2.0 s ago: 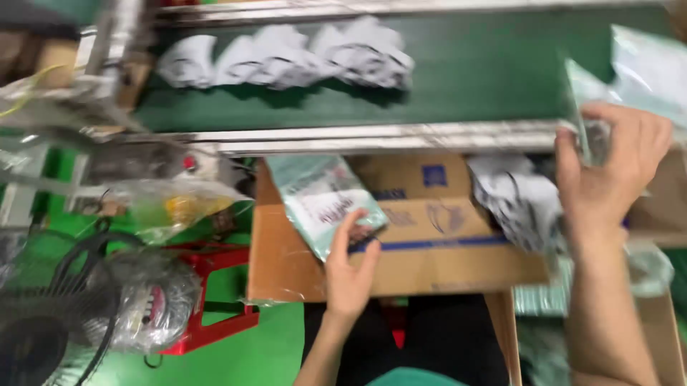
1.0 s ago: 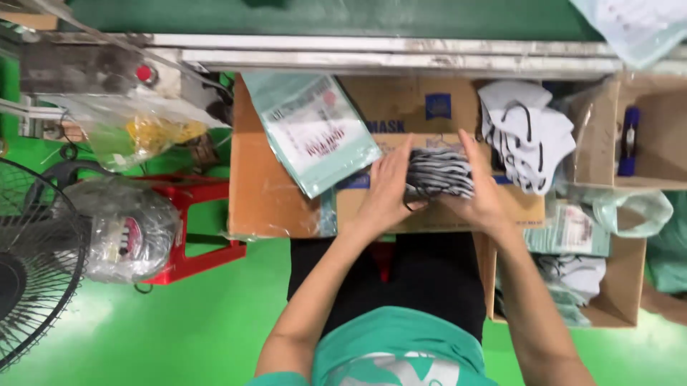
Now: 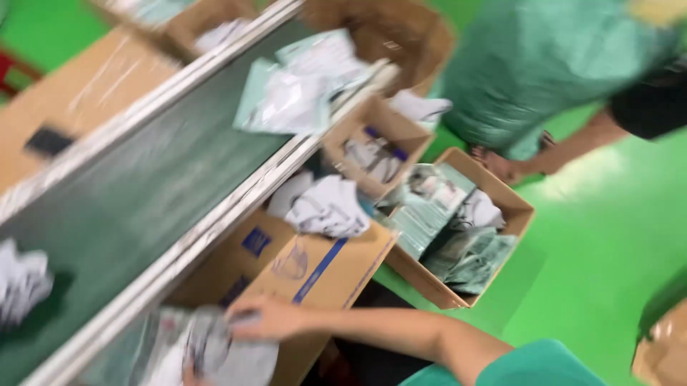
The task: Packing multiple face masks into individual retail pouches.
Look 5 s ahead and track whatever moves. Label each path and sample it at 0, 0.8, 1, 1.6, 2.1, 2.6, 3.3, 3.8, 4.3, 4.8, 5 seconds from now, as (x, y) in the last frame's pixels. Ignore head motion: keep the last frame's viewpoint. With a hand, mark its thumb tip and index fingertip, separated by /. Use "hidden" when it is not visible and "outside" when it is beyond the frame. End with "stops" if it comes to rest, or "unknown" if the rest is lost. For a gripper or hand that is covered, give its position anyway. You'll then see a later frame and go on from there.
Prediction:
mint-green mask pouch: (177, 345) (189, 317) (193, 339) (207, 353) (265, 355) (320, 320) (271, 114) stops
stack of white face masks: (234, 348) (253, 334) (243, 348) (222, 350) (279, 363) (291, 366) hidden hidden hidden hidden hidden
stack of white face masks: (19, 281) (19, 281) (19, 281) (19, 281) (19, 281) (19, 281) (19, 281) (183, 288) (292, 294) (283, 262) (262, 317)
right hand: (237, 338)/(230, 320) (264, 310)/(269, 298) (248, 328)/(254, 297) (278, 323)/(255, 302) (286, 300)/(279, 290) (303, 294)/(302, 293) (179, 219)/(116, 217) (203, 291)/(153, 301) (291, 344)/(258, 276) (279, 262)/(271, 257) (248, 319)/(240, 313)

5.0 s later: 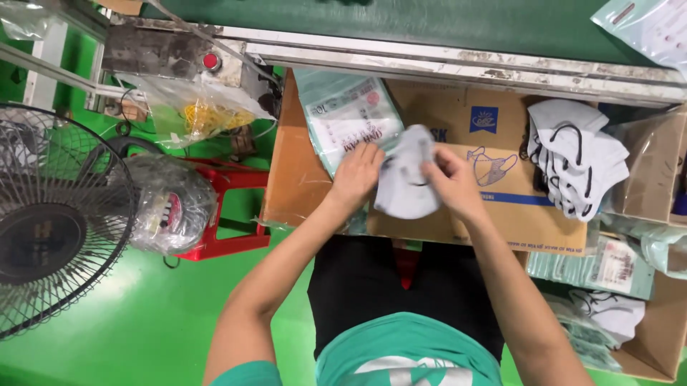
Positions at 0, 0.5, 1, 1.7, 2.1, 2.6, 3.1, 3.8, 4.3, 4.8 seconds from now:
mint-green mask pouch: (346, 120) (410, 140) (346, 123) (443, 189) (449, 213) (455, 217) (607, 25) stops
stack of white face masks: (408, 174) (446, 174) (404, 166) (454, 203) (467, 232) (463, 230) hidden hidden hidden hidden
stack of white face masks: outside outside outside outside outside outside outside (448, 149) (330, 159) (351, 168)
single white face mask: hidden hidden hidden hidden hidden hidden hidden outside (392, 116) hidden
left hand: (375, 169)/(379, 157) (433, 179)/(433, 174) (386, 170)/(389, 171) (422, 191)/(431, 175) (410, 194)/(416, 190) (450, 211)/(450, 202) (419, 163)/(414, 131) (414, 167)/(421, 144) (338, 193)/(324, 145) unknown
right hand: (423, 167)/(420, 155) (447, 173)/(461, 159) (430, 185)/(430, 166) (465, 214)/(481, 195) (508, 190)/(509, 174) (494, 202)/(494, 204) (489, 11)/outside (516, 32)/(510, 9) (402, 131)/(403, 123) outside

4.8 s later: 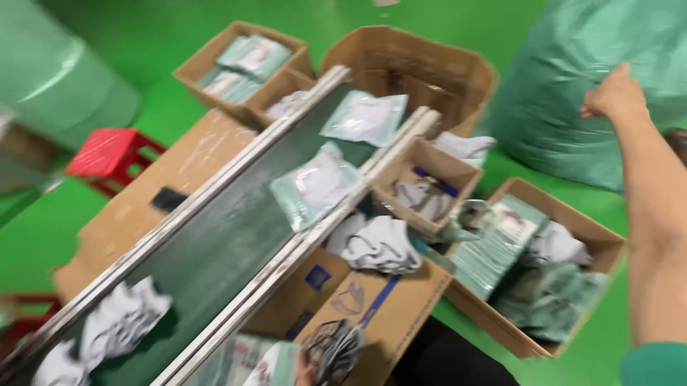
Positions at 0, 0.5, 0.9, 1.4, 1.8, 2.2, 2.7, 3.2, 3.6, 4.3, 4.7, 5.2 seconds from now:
mint-green mask pouch: (252, 365) (252, 365) (252, 365) (252, 365) (236, 378) (232, 375) (285, 345) (275, 344) (302, 330) (317, 365) (347, 352) (348, 372)
stack of white face masks: (315, 367) (327, 363) (306, 353) (324, 334) (326, 307) (291, 381) (303, 349) (305, 347) (294, 337) (322, 377) (355, 361) (352, 381)
right hand: (588, 96)/(626, 66) (207, 129)/(181, 97) (343, 359)/(293, 318) (346, 356)/(328, 291) (336, 297)/(338, 295) (298, 364)/(292, 351) (324, 345)/(319, 323) (325, 330)/(326, 301) (345, 332)/(340, 332) (338, 319)/(332, 299) (357, 297)/(354, 295) (352, 326)/(348, 321)

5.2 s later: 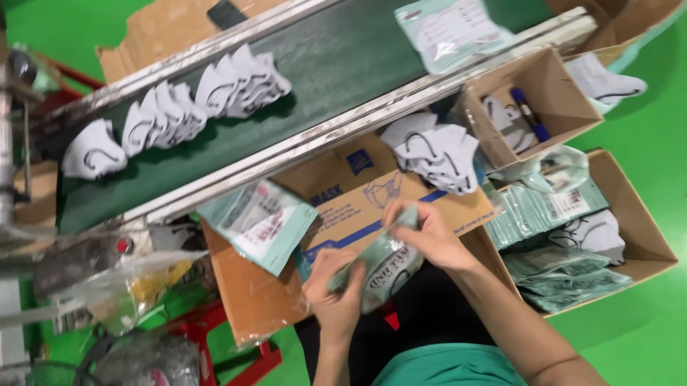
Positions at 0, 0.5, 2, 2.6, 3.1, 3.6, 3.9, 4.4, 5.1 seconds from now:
mint-green mask pouch: (381, 266) (469, 7) stops
mint-green mask pouch: (260, 222) (260, 222) (256, 223) (268, 222) (307, 212) (333, 198) (344, 225) (366, 240) (423, 158)
stack of white face masks: (243, 84) (243, 84) (367, 205) (331, 242) (327, 237) (325, 206) (336, 235) (364, 257) (397, 171)
left hand: (360, 261)/(353, 255) (331, 246)/(308, 224) (307, 240)/(295, 228) (297, 249)/(293, 240) (319, 249)/(293, 237) (359, 236)/(360, 225) (349, 262)/(334, 242) (327, 252)/(322, 243) (333, 235)/(315, 212)
right hand: (391, 228)/(388, 222) (304, 121)/(266, 97) (380, 197)/(374, 186) (337, 224)/(336, 220) (354, 213)/(356, 195) (367, 215)/(363, 214) (377, 226)/(377, 213) (392, 199)/(388, 197) (417, 163)/(419, 158)

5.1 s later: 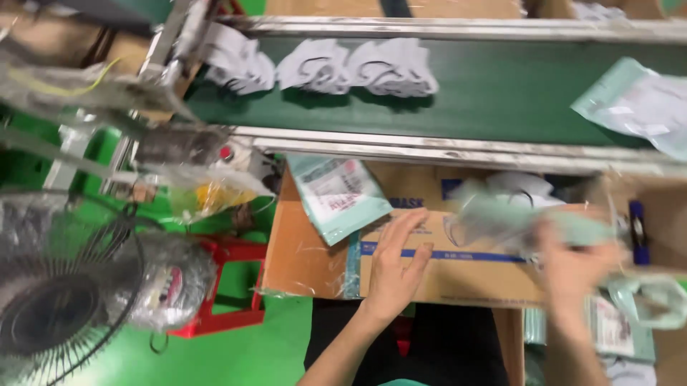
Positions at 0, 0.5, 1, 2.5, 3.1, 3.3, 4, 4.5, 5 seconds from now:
mint-green mask pouch: (526, 220) (569, 100) stops
mint-green mask pouch: (338, 196) (338, 196) (338, 196) (357, 200) (375, 195) (383, 206) (430, 235) (427, 255) (447, 270)
stack of white face masks: (392, 68) (381, 59) (438, 239) (398, 241) (421, 251) (415, 231) (443, 240) (430, 267) (454, 280)
left hand: (425, 244)/(421, 216) (397, 236)/(396, 215) (412, 249)/(409, 218) (369, 229)/(371, 216) (397, 238)/(391, 222) (402, 234)/(392, 221) (421, 250)/(426, 228) (397, 255)/(406, 245) (430, 264)/(430, 258)
right hand: (529, 223)/(533, 219) (397, 87)/(384, 73) (441, 256)/(459, 200) (408, 231)/(407, 226) (426, 228)/(448, 206) (434, 227)/(449, 214) (459, 252)/(461, 234) (493, 250)/(515, 239) (482, 250)/(483, 244)

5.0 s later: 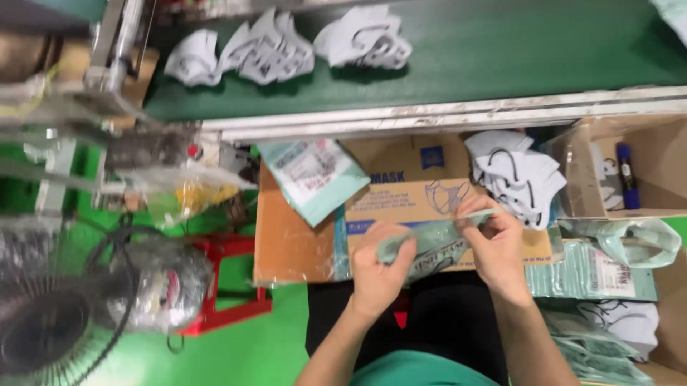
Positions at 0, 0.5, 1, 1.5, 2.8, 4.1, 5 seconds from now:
mint-green mask pouch: (432, 244) (533, 77) stops
mint-green mask pouch: (313, 178) (313, 178) (313, 178) (313, 178) (316, 187) (371, 231) (422, 231)
stack of white face masks: (362, 40) (362, 40) (372, 144) (425, 213) (392, 211) (400, 230) (431, 244)
left hand: (409, 242)/(409, 236) (390, 212)/(384, 188) (358, 179)/(344, 142) (404, 240)/(378, 196) (344, 212)/(344, 205) (387, 230)/(379, 204) (400, 233)/(396, 215)
right hand: (464, 220)/(464, 214) (401, 88)/(378, 54) (395, 154)/(374, 135) (412, 235)/(424, 176) (385, 208)/(385, 202) (419, 231)/(416, 210) (460, 204)/(460, 201)

